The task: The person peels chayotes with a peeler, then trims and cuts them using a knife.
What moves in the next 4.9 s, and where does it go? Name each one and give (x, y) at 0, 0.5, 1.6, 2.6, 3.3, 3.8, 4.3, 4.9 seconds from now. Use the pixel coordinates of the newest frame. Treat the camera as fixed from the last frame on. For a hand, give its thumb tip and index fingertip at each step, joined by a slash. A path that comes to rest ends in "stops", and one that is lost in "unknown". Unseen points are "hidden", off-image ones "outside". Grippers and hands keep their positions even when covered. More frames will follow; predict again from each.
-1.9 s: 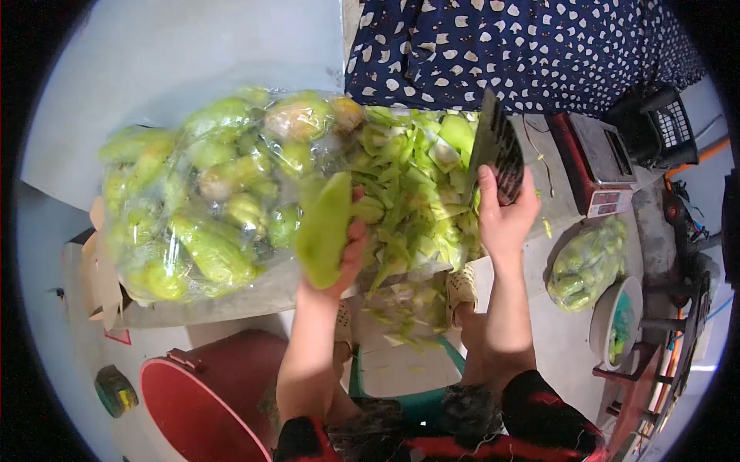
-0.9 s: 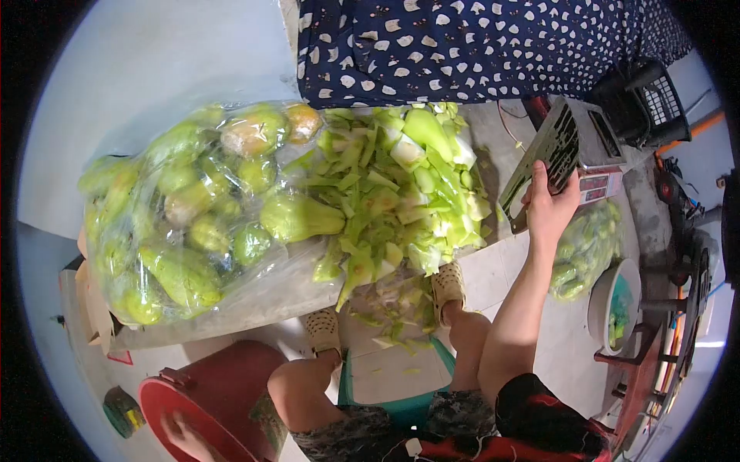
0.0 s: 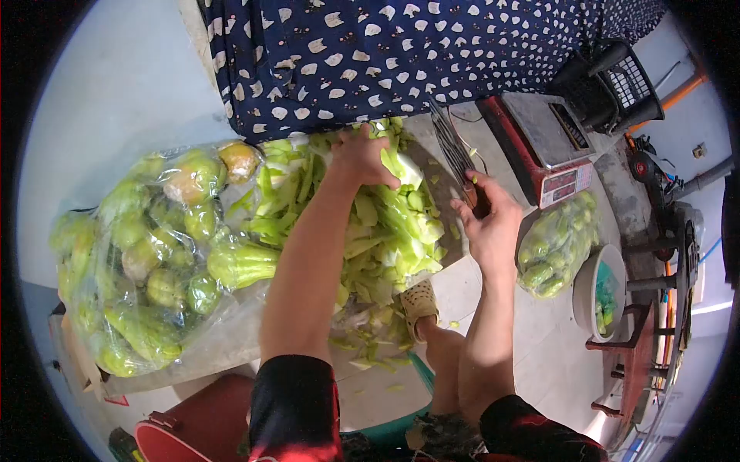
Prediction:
black cleaver knife: (457, 156) (451, 154) (317, 246) (281, 267) (284, 261) (274, 257) (274, 250) (289, 240)
peeled chayote half: (390, 159) (384, 148) (253, 242) (234, 261) (246, 260) (248, 258) (260, 249) (243, 244)
left hand: (388, 186)/(385, 146) (373, 157)/(360, 127) (209, 253)/(237, 220) (178, 268)/(202, 236) (185, 261)/(215, 242) (182, 256)/(217, 233) (196, 253)/(229, 231) (190, 252)/(222, 231)
right hand: (461, 202)/(473, 175) (452, 200)/(462, 177) (332, 247)/(340, 253) (286, 273)/(299, 272) (290, 266)/(298, 266) (281, 265)/(288, 267) (283, 262)/(291, 268) (294, 261)/(305, 254)

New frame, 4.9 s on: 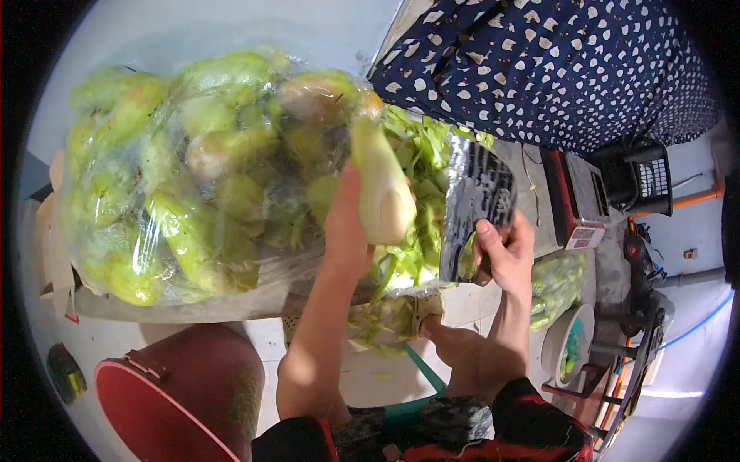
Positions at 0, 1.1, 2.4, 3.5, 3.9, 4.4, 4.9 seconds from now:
black cleaver knife: (476, 201) (398, 253) (427, 216) (493, 221) (463, 228) stops
peeled chayote half: (383, 187) (379, 195) (411, 185) (376, 178) (395, 191) (404, 198) (403, 195)
left hand: (356, 169)/(386, 165) (343, 213)/(351, 169) (395, 200)/(372, 166) (369, 201)/(372, 153) (357, 195)/(388, 164) (373, 202)/(406, 172) (373, 200)/(406, 171)
right hand: (481, 220)/(482, 217) (414, 293)/(425, 274) (430, 273)/(448, 264) (498, 249)/(491, 257) (482, 231)/(480, 250) stops

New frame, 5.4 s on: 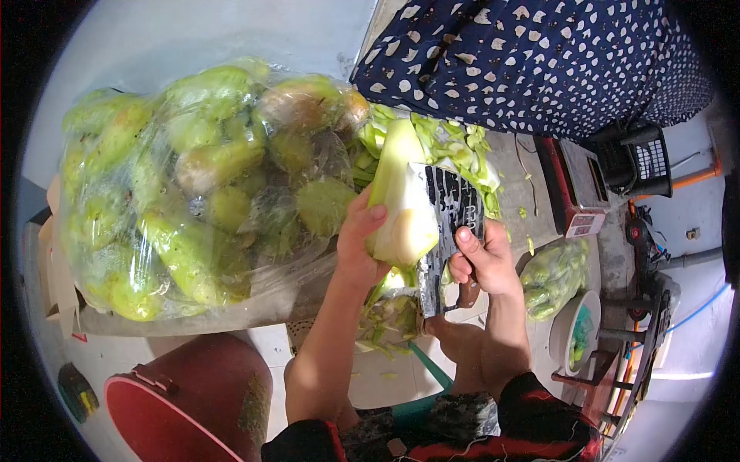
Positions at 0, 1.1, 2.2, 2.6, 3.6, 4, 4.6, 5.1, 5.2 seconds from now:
black cleaver knife: (451, 225) (454, 220) (438, 218) (439, 219) (509, 182) (441, 224) (432, 221) (449, 213) (466, 205)
peeled chayote half: (401, 199) (408, 202) (404, 199) (387, 191) (384, 187) (373, 186) (375, 182) (396, 190) (396, 189)
left hand: (375, 210)/(405, 176) (389, 204)/(411, 179) (396, 190)/(404, 167) (372, 178)/(388, 170) (358, 175)/(385, 170) (331, 180)/(370, 165) (336, 179)/(371, 168) (376, 183)/(407, 171) (360, 181)/(388, 172)
right hand: (460, 228)/(459, 245) (460, 225)/(455, 243) (445, 215)/(437, 232) (448, 209)/(442, 225) (512, 184)/(511, 193) (458, 225)/(460, 244) (442, 226)/(444, 240) (458, 223)/(457, 237) (474, 216)/(471, 229)

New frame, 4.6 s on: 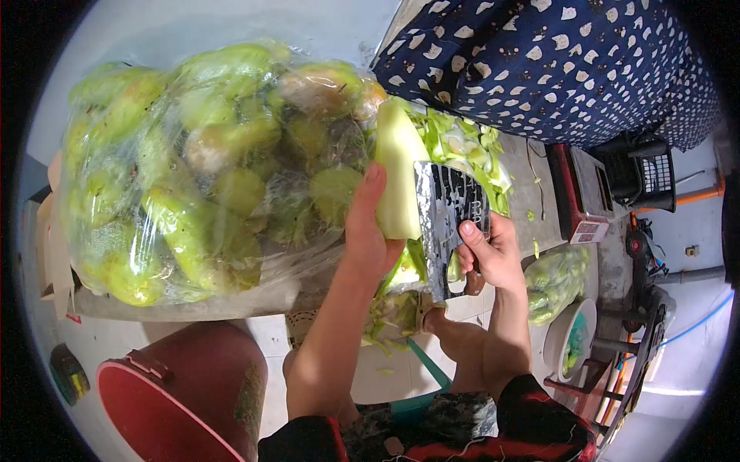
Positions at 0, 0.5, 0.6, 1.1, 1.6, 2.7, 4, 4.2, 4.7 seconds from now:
black cleaver knife: (451, 217) (470, 210) (486, 203) (499, 199) (488, 205) (542, 180) (547, 180) (550, 178) (576, 189)
peeled chayote half: (399, 173) (421, 182) (418, 182) (409, 168) (428, 189) (134, 417) hidden hidden hidden
whole green chayote: (333, 195) (333, 195) (333, 195) (333, 195) (333, 195) (333, 195) (352, 200) (360, 166) (497, 123)
left hand: (360, 167)/(395, 158) (402, 173)/(431, 164) (384, 171)/(411, 164) (442, 197)/(397, 143) (444, 208)/(426, 158) (123, 435)/(119, 397) (354, 215)/(371, 171) (366, 204)/(363, 161) (530, 183)/(504, 124)
right hand: (462, 222)/(461, 237) (479, 221)/(475, 234) (495, 215)/(489, 227) (510, 211)/(507, 222) (496, 231)/(510, 234) (539, 198)/(544, 217) (543, 196)/(548, 211) (546, 195)/(549, 211) (566, 202)/(568, 211)

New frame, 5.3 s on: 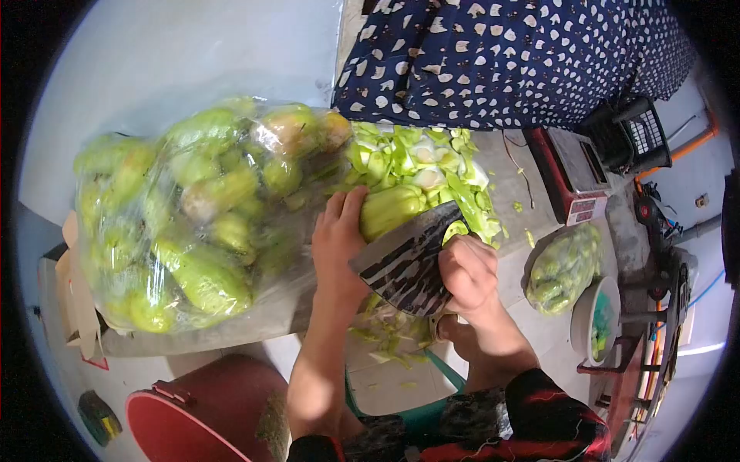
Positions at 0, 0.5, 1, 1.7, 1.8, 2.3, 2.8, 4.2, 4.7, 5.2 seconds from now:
black cleaver knife: (407, 261) (394, 260) (454, 180) (417, 209) (398, 244) (404, 224) (410, 244) (385, 262) (416, 221) (444, 180)
whole green chayote: (391, 211) (382, 213) (366, 212) (362, 209) (363, 207) (369, 215) (384, 222) (383, 211) (374, 220) (373, 205)
left hand: (395, 230)/(362, 188) (379, 227)/(351, 187) (320, 201)/(343, 176) (392, 230)/(350, 182) (392, 223)/(347, 178) (392, 236)/(350, 184) (400, 254)/(373, 192) (394, 228)/(354, 181) (385, 248)/(355, 182) (375, 219)/(348, 178)
right hand: (432, 274)/(447, 268) (418, 269)/(431, 264) (460, 204)/(472, 207) (441, 242)/(452, 235) (425, 265)/(434, 257) (423, 248)/(432, 243) (432, 265)/(445, 260) (418, 276)/(426, 273) (438, 245)/(447, 238) (455, 205)/(465, 203)

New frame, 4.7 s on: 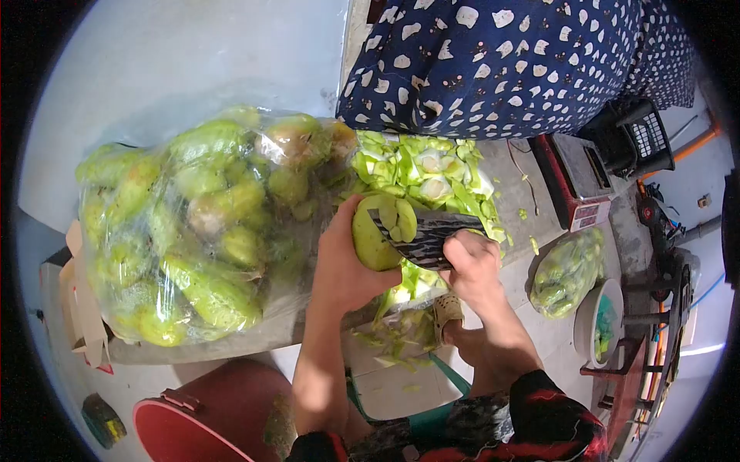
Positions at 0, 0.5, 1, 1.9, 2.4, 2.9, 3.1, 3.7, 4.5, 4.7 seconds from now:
black cleaver knife: (423, 236) (450, 193) (440, 212) (410, 242) (407, 250) (405, 262) (411, 244) (417, 221) (418, 235) (439, 195)
whole green chayote: (382, 232) (379, 218) (363, 227) (353, 225) (354, 228) (364, 227) (364, 232) (386, 244) stops
left hand: (394, 264)/(363, 198) (384, 236)/(356, 193) (337, 217)/(351, 190) (317, 212)/(344, 200) (316, 210)/(342, 198) (338, 216)/(347, 184) (339, 216)/(347, 185) (362, 223)/(373, 193) (349, 216)/(376, 196) (356, 226)/(381, 199)
right hand: (445, 258)/(454, 252) (462, 217)/(472, 216) (448, 233)/(465, 235) (427, 260)/(434, 254) (420, 272)/(436, 260) (422, 272)/(439, 269) (418, 267)/(436, 261) (434, 246)/(444, 240) (439, 248)/(449, 249) (455, 223)/(465, 224)

